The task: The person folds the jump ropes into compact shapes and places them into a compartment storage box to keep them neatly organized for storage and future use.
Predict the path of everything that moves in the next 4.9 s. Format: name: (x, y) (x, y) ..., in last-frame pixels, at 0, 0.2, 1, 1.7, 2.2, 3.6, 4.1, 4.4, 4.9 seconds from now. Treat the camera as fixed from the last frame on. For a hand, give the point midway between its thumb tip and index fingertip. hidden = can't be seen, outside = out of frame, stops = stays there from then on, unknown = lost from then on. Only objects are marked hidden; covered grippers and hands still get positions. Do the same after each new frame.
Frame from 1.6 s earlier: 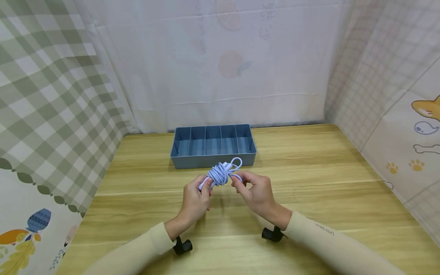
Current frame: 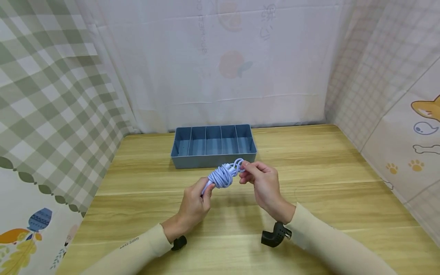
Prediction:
light purple bundled jump rope: (222, 176) (223, 177) (223, 180) (226, 186) (225, 183) (222, 177) (215, 170) stops
left hand: (217, 187) (217, 187) (217, 191) (220, 196) (221, 194) (217, 187) (213, 180) stops
right hand: (247, 167) (248, 169) (247, 171) (247, 177) (246, 175) (236, 175) (223, 191) stops

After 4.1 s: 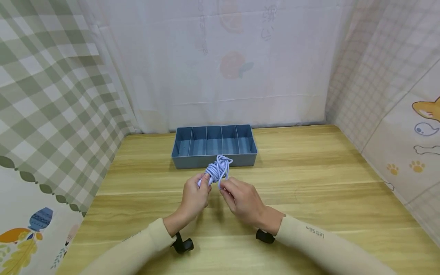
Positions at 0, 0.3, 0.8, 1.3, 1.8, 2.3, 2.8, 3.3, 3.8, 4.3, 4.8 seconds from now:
right hand: (224, 191) (224, 190) (224, 190) (231, 183) (236, 179) (239, 178) (247, 171) (256, 155) (257, 146) stops

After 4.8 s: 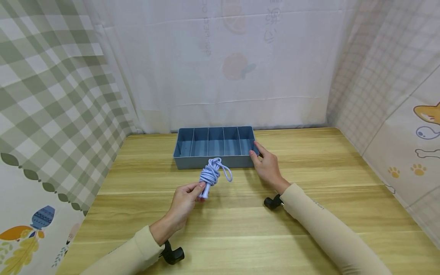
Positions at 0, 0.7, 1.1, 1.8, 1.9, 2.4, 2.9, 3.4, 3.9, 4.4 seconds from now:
light purple bundled jump rope: (210, 174) (205, 165) (201, 159) (196, 145) (195, 144) (196, 140) (196, 137) (196, 134) (195, 136) (198, 138)
left hand: (209, 186) (205, 177) (202, 171) (197, 157) (197, 156) (198, 151) (198, 147) (198, 144) (198, 144) (201, 146)

